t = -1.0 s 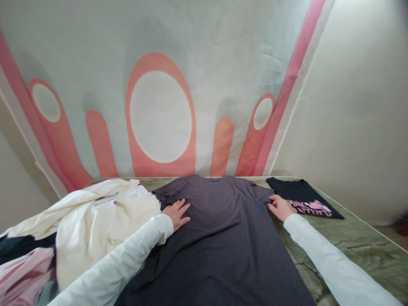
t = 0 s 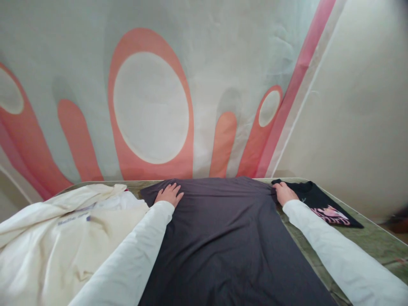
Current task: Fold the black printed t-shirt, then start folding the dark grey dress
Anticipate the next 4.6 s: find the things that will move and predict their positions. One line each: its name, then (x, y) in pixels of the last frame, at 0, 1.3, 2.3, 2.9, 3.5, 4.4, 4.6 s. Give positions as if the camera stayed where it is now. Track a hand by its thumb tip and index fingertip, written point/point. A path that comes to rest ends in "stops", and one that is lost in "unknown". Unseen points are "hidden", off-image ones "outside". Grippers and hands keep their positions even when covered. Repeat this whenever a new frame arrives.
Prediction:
dark grey t-shirt dress: (222, 236) (227, 249) (227, 249) (227, 249) (229, 250) (224, 243) (225, 242)
right hand: (278, 191)/(274, 188) outside (306, 245)/(291, 238) (291, 235)/(284, 227) (288, 242)/(285, 240) (278, 204)/(272, 202) (263, 195)/(257, 193)

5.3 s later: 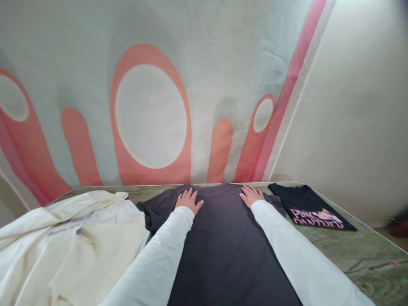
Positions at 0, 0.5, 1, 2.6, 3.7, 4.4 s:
dark grey t-shirt dress: (221, 241) (216, 242) (217, 241) (206, 252) (206, 251) (206, 249)
left hand: (202, 200)/(196, 191) (203, 201)/(200, 192) (202, 201)/(195, 191) (145, 220)/(142, 215) (149, 202)/(145, 198) (150, 210)/(145, 207)
right hand: (241, 193)/(242, 188) (213, 198)/(212, 190) (234, 192)/(238, 185) (230, 194)/(234, 188) stops

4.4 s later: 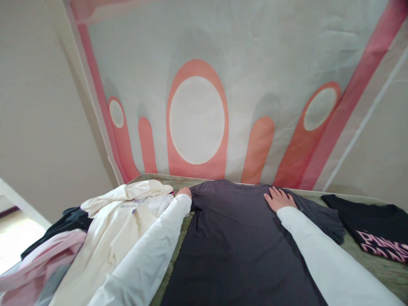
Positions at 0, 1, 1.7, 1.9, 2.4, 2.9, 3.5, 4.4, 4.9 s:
dark grey t-shirt dress: (237, 240) (247, 236) (247, 236) (248, 237) (241, 239) (243, 238) (239, 238) (246, 242) (246, 241)
left hand: (191, 195)/(187, 192) (188, 186)/(185, 184) (191, 205)/(185, 205) (192, 200)/(189, 201) (185, 192)/(185, 194) (188, 194)/(187, 194) (188, 194)/(187, 192) unknown
right hand: (266, 194)/(270, 188) (219, 229)/(213, 225) (176, 258)/(182, 262) (180, 252)/(180, 254) (179, 258)/(175, 259) (176, 272)/(170, 262) (260, 231)/(255, 215) (321, 217)/(323, 214) (333, 217)/(330, 212)

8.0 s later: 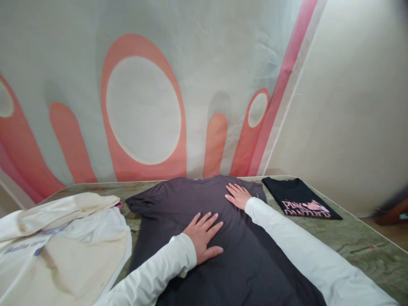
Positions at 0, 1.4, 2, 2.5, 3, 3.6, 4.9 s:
left hand: (223, 251)/(222, 223) (193, 192)/(190, 183) (202, 219)/(200, 207) unknown
right hand: (227, 194)/(227, 186) (216, 190)/(219, 183) (224, 218)/(222, 204) (257, 218)/(255, 204) (245, 264)/(235, 239) outside outside

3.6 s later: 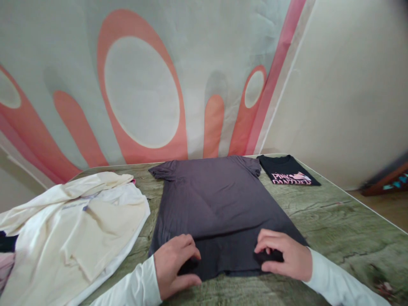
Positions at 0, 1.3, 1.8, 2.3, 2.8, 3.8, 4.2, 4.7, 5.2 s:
left hand: (204, 281)/(200, 263) (170, 260)/(166, 261) (180, 233)/(186, 229) (186, 218)/(185, 199) (166, 195)/(159, 187) (159, 203)/(159, 198) (178, 208)/(180, 196) (181, 220)/(177, 197) (196, 202)/(195, 187)
right hand: (264, 268)/(259, 256) (298, 247)/(298, 245) (274, 221)/(269, 218) (245, 200)/(245, 187) (266, 189)/(267, 186) (264, 195)/(274, 198) (264, 198)/(269, 195) (260, 195)/(262, 192) (239, 210)/(235, 194)

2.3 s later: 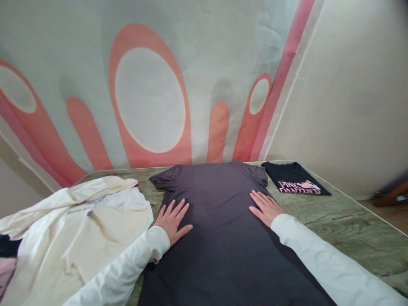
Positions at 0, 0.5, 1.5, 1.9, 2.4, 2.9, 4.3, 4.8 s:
dark grey t-shirt dress: (221, 217) (221, 218) (222, 218) (220, 215) (217, 215) (215, 215) (213, 210) (216, 211)
left hand: (190, 227)/(190, 206) (170, 201)/(163, 193) (163, 209)/(163, 204) (183, 215)/(184, 202) (185, 228)/(181, 204) (201, 209)/(199, 194) unknown
right hand: (252, 209)/(251, 195) (273, 197)/(274, 194) (272, 205)/(282, 208) (271, 208)/(276, 204) (267, 204)/(269, 201) (245, 220)/(241, 203) (261, 172)/(263, 170) (260, 173)/(265, 168)

